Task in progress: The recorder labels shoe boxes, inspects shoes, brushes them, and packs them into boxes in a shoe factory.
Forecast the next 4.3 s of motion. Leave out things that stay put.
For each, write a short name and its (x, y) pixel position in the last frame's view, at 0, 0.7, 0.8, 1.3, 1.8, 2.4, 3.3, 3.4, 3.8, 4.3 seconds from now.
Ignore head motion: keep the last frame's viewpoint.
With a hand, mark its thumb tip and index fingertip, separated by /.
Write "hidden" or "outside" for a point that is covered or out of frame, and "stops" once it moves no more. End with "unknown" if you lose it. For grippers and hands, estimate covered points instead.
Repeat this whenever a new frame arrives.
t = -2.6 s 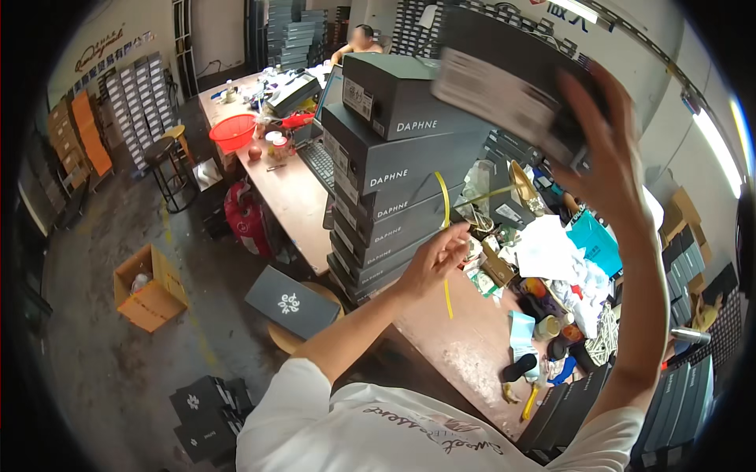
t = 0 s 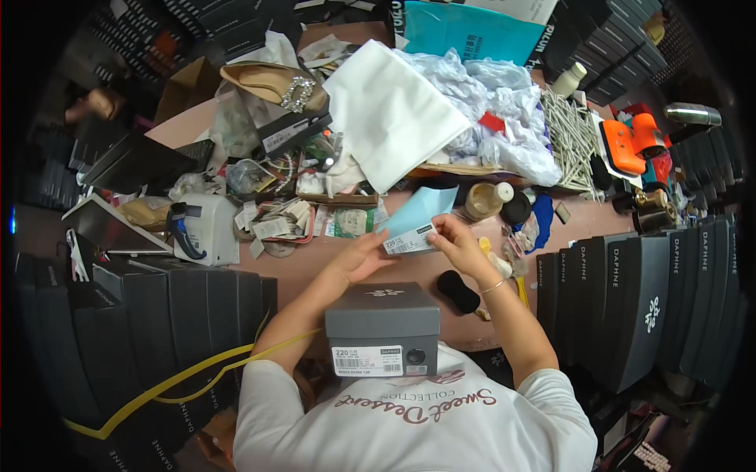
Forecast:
gray shoe box base: (383, 354) (383, 354) (383, 354) (383, 354) (407, 361) (392, 367) (396, 363) (399, 364) (399, 367) (399, 359)
gray shoe box lid: (383, 310) (383, 310) (383, 310) (383, 310) (401, 321) (385, 333) (391, 333) (394, 334) (389, 340) (388, 340)
blue label backing strip: (423, 212) (399, 239) (396, 242) (423, 259) stops
white barcode label: (410, 241) (398, 246) (395, 247) (462, 220) (471, 305) (442, 355) (375, 417) (344, 416) (342, 398) (318, 350)
white barcode label with red marks: (367, 361) (367, 361) (367, 361) (367, 361) (396, 369) (381, 375) (387, 374) (390, 371) (389, 375) (389, 368)
left hand: (386, 237)/(395, 237) (380, 231)/(391, 232) (380, 231)/(391, 232) (342, 241)/(355, 243) (353, 327)/(350, 310) (368, 387)/(374, 358) (371, 389)/(372, 361) (368, 385)/(375, 366) (334, 407)/(341, 390) (325, 381)/(299, 353)
right hand: (428, 237)/(429, 224) (413, 235)/(412, 228) (414, 236)/(412, 231) (476, 222)/(481, 216) (487, 301)/(503, 288) (454, 351)/(472, 338) (399, 404)/(406, 389) (367, 412)/(368, 399) (370, 407)/(366, 401) (430, 373)/(432, 358)

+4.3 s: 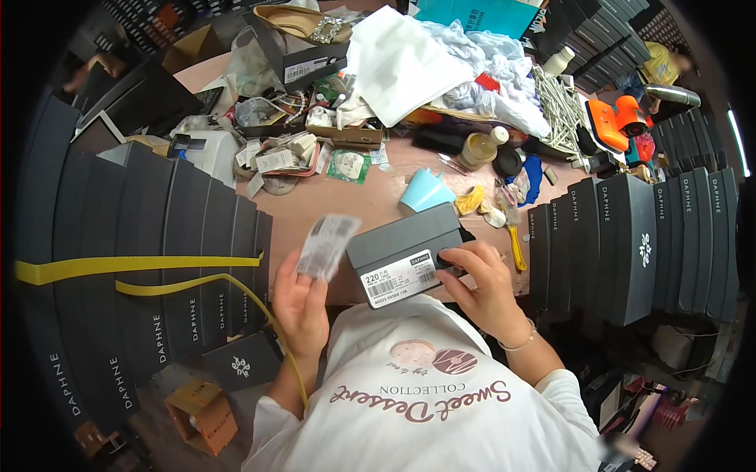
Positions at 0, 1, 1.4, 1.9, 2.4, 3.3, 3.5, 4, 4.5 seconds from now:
gray shoe box lid: (404, 235) (416, 228) (415, 228) (417, 229) (415, 232) (420, 238) (426, 243) stops
white barcode label: (327, 247) (401, 197) (401, 196) (400, 197) (399, 198) (400, 195) (405, 193) stops
left hand: (331, 286)/(306, 251) (381, 233)/(373, 199) (385, 232)/(376, 196) (387, 231)/(376, 197) (386, 232)/(375, 196) (384, 229)/(374, 192) (388, 229)/(379, 190) (388, 231)/(379, 193) (391, 225)/(381, 186)
right hand: (445, 279)/(448, 257) (438, 277)/(443, 257) (436, 266)/(440, 262) (440, 273)/(441, 269) (436, 267)/(440, 260) (433, 276)/(439, 271) (435, 289)/(442, 276) (433, 284)/(437, 282) (434, 289)/(445, 286)

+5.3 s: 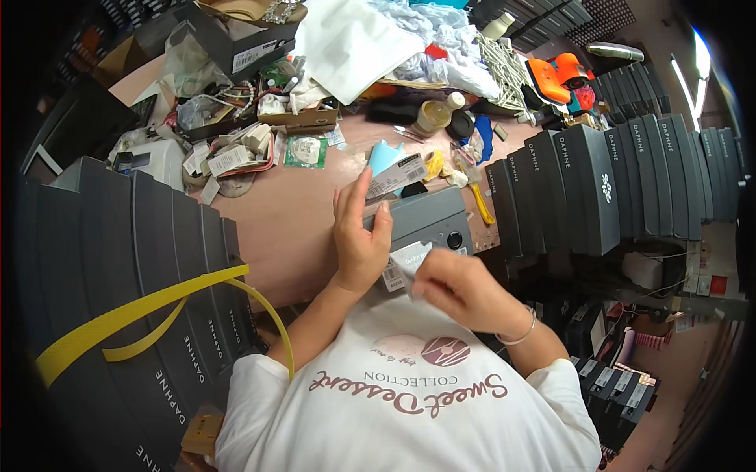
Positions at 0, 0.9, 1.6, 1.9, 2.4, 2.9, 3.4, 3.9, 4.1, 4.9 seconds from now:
gray shoe box base: (425, 244) (406, 241) (406, 241) (406, 241) (406, 241) (406, 241) (416, 244) (413, 250) stops
gray shoe box lid: (419, 211) (394, 198) (394, 198) (394, 198) (394, 198) (394, 198) (404, 206) (402, 214) stops
white barcode label: (396, 176) (276, 188) (478, 291) (475, 287) (481, 292) (439, 288) (456, 247) (417, 264) stops
white barcode label with red marks: (408, 264) (546, 281) hidden hidden hidden hidden hidden hidden hidden hidden
left hand: (378, 205)/(365, 169) (288, 233)/(248, 206) (475, 320)/(471, 304) (472, 313)/(467, 290) (478, 309)/(471, 285) (423, 298)/(398, 256) (362, 272)/(352, 234) (390, 286)/(367, 225) stops
right hand: (417, 292)/(419, 285) (551, 283)/(552, 281) (532, 263)/(535, 256) (547, 262)/(549, 262) (507, 298)/(509, 258) (467, 273)/(471, 269) (469, 237)/(477, 226) (422, 255)/(433, 243) stops

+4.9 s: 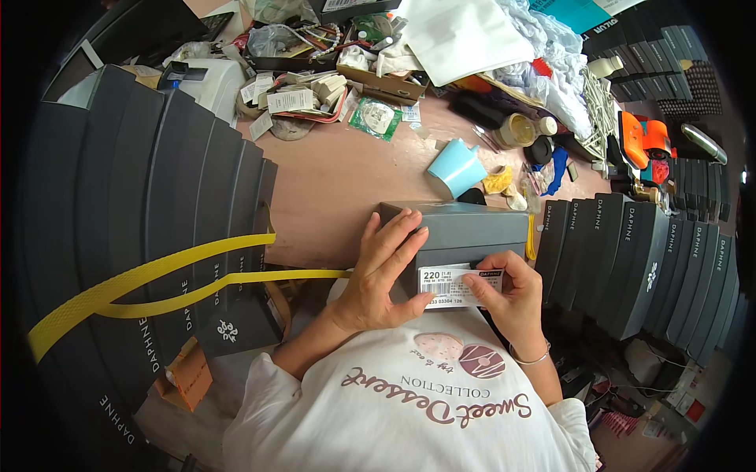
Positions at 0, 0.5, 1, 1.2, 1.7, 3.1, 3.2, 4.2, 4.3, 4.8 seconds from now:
gray shoe box base: (456, 268) (455, 266) (457, 268) (460, 268) (460, 262) (410, 207) stops
gray shoe box lid: (461, 225) (461, 224) (461, 224) (465, 225) (455, 215) (311, 227) stops
white barcode label: (458, 287) (457, 285) (451, 283) (449, 281) (444, 269) hidden hidden hidden hidden hidden
white paper sheet: hidden hidden hidden hidden hidden (341, 167) (330, 168) (315, 194) (362, 214) (506, 310)
right hand: (466, 280)/(480, 271) (464, 280)/(479, 271) (459, 276)/(478, 265) (462, 279)/(488, 256) (488, 295)/(518, 257) (390, 262)/(388, 240) (407, 248)/(406, 230) (415, 269)/(422, 244) (407, 274)/(423, 237) (507, 311)/(509, 307)

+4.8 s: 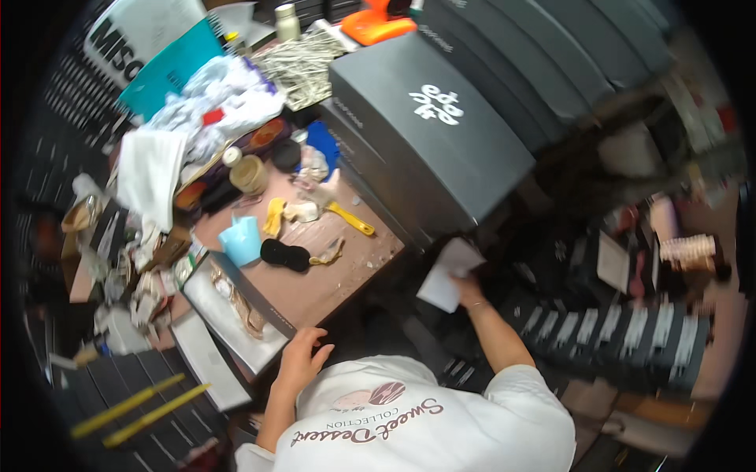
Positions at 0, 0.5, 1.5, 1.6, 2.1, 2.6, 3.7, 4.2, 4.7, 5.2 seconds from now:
beige strappy sandal: (237, 304) (237, 304) (217, 290) (210, 294) (224, 316) (219, 332) (219, 321) (219, 315) (209, 336) (195, 343)
white fabric shoe bag: hidden hidden (248, 303) (248, 301) (167, 332) (179, 338) stops
white tissue liner: (227, 319) (227, 319) (227, 319) (227, 319) (227, 319) (227, 319) (227, 319) (227, 319) (227, 319) (223, 290)
left hand: (330, 348)/(324, 334) (351, 357)/(341, 348) (214, 327)/(221, 316) (224, 319)/(225, 303) (179, 331)/(167, 319) (210, 335)/(235, 319) (220, 333)/(232, 309) (218, 333)/(237, 314) (193, 342)/(203, 329) (243, 325)/(227, 310)
right hand: (450, 275)/(450, 269) (470, 238)/(472, 236) (239, 299)/(238, 294) (234, 304)/(232, 300) (235, 295)/(232, 299) (231, 364)/(209, 364) (237, 365)/(215, 347) (242, 386)/(225, 359) (216, 342)/(208, 319) (246, 308)/(233, 289)

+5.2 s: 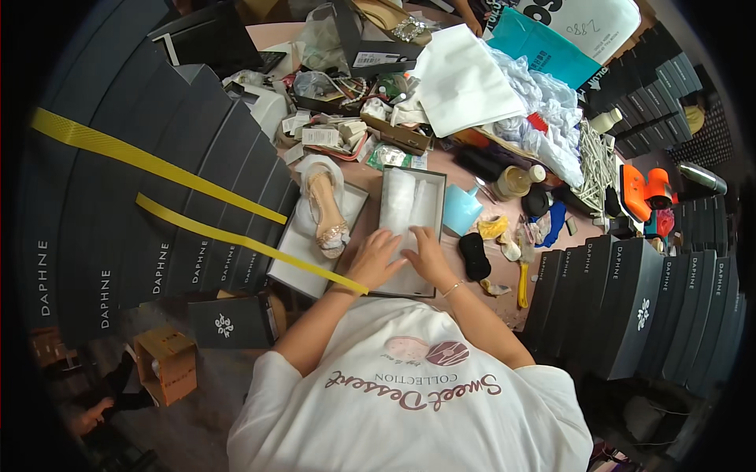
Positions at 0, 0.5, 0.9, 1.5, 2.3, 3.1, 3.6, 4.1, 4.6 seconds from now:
white tissue liner: (403, 215) (413, 208) (327, 227) (344, 217) (356, 221) (423, 227) (425, 220) (444, 217) (404, 228)
white wrapped shoe bundle: hidden hidden (402, 212) (406, 207) (532, 276) stops
left hand: (397, 259)/(398, 235) (408, 308)/(411, 293) (349, 221)/(343, 211) (374, 211)/(377, 209) (381, 243)/(382, 230) (419, 253)/(420, 228) (401, 233)/(390, 223) (409, 236)/(403, 236) (388, 245)/(365, 224)
right hand: (400, 246)/(409, 223) (375, 238)/(370, 226) (397, 234)/(407, 219) (391, 231)/(403, 232) (412, 271)/(424, 236) (486, 258)/(497, 234) (401, 264)/(394, 231) (484, 229)/(481, 208) (438, 236)/(433, 231)

